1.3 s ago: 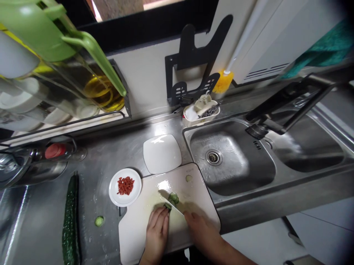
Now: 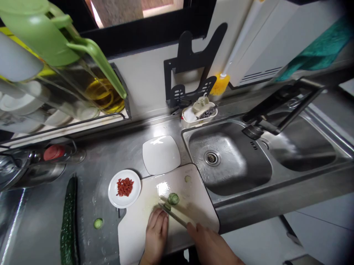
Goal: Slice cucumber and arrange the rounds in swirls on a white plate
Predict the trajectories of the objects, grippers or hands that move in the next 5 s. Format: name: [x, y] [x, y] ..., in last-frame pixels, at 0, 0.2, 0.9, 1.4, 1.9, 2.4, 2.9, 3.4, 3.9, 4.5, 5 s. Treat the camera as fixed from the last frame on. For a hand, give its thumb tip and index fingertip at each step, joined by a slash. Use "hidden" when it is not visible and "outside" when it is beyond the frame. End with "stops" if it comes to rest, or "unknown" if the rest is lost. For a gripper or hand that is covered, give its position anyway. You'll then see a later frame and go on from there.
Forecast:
kitchen knife: [178, 216] [177, 216] [174, 212] [171, 210] [175, 212] [179, 217] [178, 217] [178, 217] [178, 212] [179, 216] [184, 228]
partly sliced cucumber: [164, 210] [164, 210] [164, 209] [164, 210] [165, 209] [164, 210] [163, 209] [164, 209] [121, 222] [120, 246] [120, 246]
left hand: [164, 218]/[168, 212] [164, 217]/[168, 212] [164, 218]/[168, 212] [164, 218]/[168, 212] [164, 217]/[168, 211] [164, 218]/[168, 213] [164, 218]/[168, 213] [166, 218]/[168, 211] [128, 216]/[121, 213] [140, 217]/[140, 210] unknown
right hand: [207, 239]/[190, 230] [202, 235]/[188, 230] [197, 230]/[185, 227] [192, 226]/[182, 223] [202, 233]/[187, 227] [202, 236]/[190, 232] [203, 236]/[191, 233] [204, 237]/[190, 232] [208, 235]/[190, 225] [208, 232]/[190, 219] [203, 234]/[193, 228]

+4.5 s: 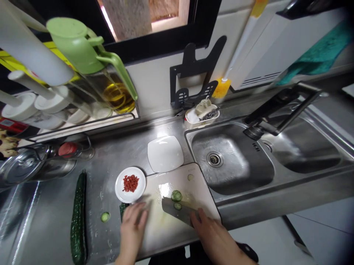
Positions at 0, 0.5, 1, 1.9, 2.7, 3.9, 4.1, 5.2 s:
kitchen knife: [182, 212] [187, 222] [187, 223] [185, 215] [184, 215] [192, 219] [193, 219] [188, 216]
cucumber slice: [178, 206] [177, 209] [176, 211] [167, 204] [167, 204] [148, 203] stops
cucumber slice: hidden hidden hidden hidden hidden [178, 197] [178, 196] [169, 204]
right hand: [210, 227]/[193, 215] [205, 228]/[196, 223] [208, 231]/[197, 226] [207, 236]/[194, 229] [207, 236]/[193, 226] [217, 241]/[201, 230] [218, 242]/[202, 231] [211, 240]/[196, 230]

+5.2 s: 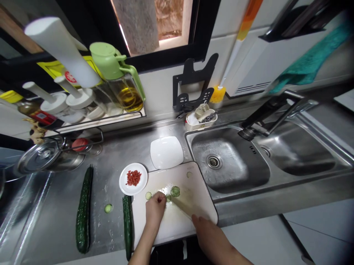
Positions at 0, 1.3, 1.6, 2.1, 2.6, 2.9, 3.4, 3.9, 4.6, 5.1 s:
cucumber slice: [168, 198] [152, 195] [149, 196] [148, 195] [148, 195] [148, 195] [148, 195] [148, 195] [148, 195] hidden
cucumber slice: hidden hidden hidden hidden [176, 191] [174, 192] [167, 196] [167, 196] [166, 196] [149, 195]
left hand: [163, 198]/[166, 200] [148, 196]/[149, 197] [145, 197]/[146, 197] [173, 192]/[174, 191] [174, 191]/[174, 192] [171, 192]/[172, 193] [162, 197]/[165, 197] [162, 197]/[165, 197] [161, 197]/[163, 196] [145, 197]/[145, 196]
right hand: [206, 229]/[193, 222] [208, 233]/[197, 224] [209, 233]/[197, 223] [209, 232]/[197, 225] [207, 231]/[196, 225] [209, 232]/[197, 224] [204, 227]/[193, 220] [201, 224]/[191, 220] [203, 228]/[193, 220] [206, 230]/[195, 223]

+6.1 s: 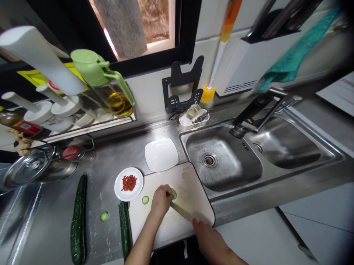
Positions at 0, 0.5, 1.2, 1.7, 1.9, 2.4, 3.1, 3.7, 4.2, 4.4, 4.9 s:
kitchen knife: [184, 213] [184, 212] [184, 212] [184, 212] [185, 212] [182, 210] [177, 207] [185, 212] stops
cucumber slice: hidden hidden [173, 194] [173, 194] [170, 195] [163, 198] [163, 198] [161, 198] [146, 200] stops
left hand: [169, 196]/[171, 195] [169, 196]/[172, 194] [170, 195]/[173, 193] [170, 195]/[173, 195] [166, 197]/[168, 198] [158, 199]/[161, 199] [158, 200]/[160, 199] [155, 200]/[157, 200] [141, 202]/[142, 201] [142, 201]/[141, 198] [171, 194]/[174, 189]

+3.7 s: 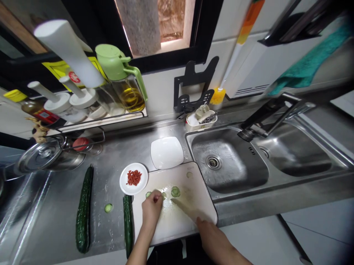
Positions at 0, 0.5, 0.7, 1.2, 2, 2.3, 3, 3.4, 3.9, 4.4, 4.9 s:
kitchen knife: [188, 211] [188, 211] [188, 211] [188, 212] [189, 211] [189, 211] [189, 211] [189, 211] [181, 206] [180, 206] [187, 212]
cucumber slice: [164, 195] [149, 196] stops
cucumber slice: hidden hidden hidden hidden [176, 189] [175, 189] [169, 189] [167, 197] [167, 196] stops
left hand: [159, 197]/[161, 196] [145, 197]/[145, 197] [147, 196]/[145, 193] [175, 192]/[178, 187] [174, 192]/[179, 188] [173, 191]/[177, 190] [168, 190]/[170, 192] [163, 198]/[165, 201] [161, 197]/[163, 201] [161, 198]/[164, 202] [160, 197]/[161, 201]

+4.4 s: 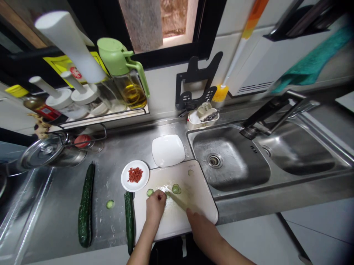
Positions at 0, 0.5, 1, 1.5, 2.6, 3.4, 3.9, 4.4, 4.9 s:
kitchen knife: [181, 203] [188, 209] [188, 209] [188, 209] [183, 203] [181, 203] [186, 207] stops
cucumber slice: [168, 194] [166, 193] [150, 192] [149, 192] [149, 192] [149, 192] [149, 192] hidden hidden
cucumber slice: hidden hidden hidden [176, 188] [168, 193] [168, 193] [167, 193] [150, 192] [150, 192]
left hand: [163, 195]/[165, 199] [161, 194]/[162, 198] [146, 194]/[146, 192] [171, 191]/[173, 190] [162, 194]/[165, 195] [162, 193]/[165, 195] [163, 193]/[164, 196] [146, 194]/[146, 194] [168, 191]/[167, 193]
right hand: [199, 222]/[188, 212] [208, 230]/[196, 220] [208, 229]/[197, 222] [210, 230]/[197, 220] [201, 223]/[190, 212] [198, 222]/[188, 213] [205, 229]/[193, 216] [206, 228]/[195, 217] [205, 229]/[195, 218]

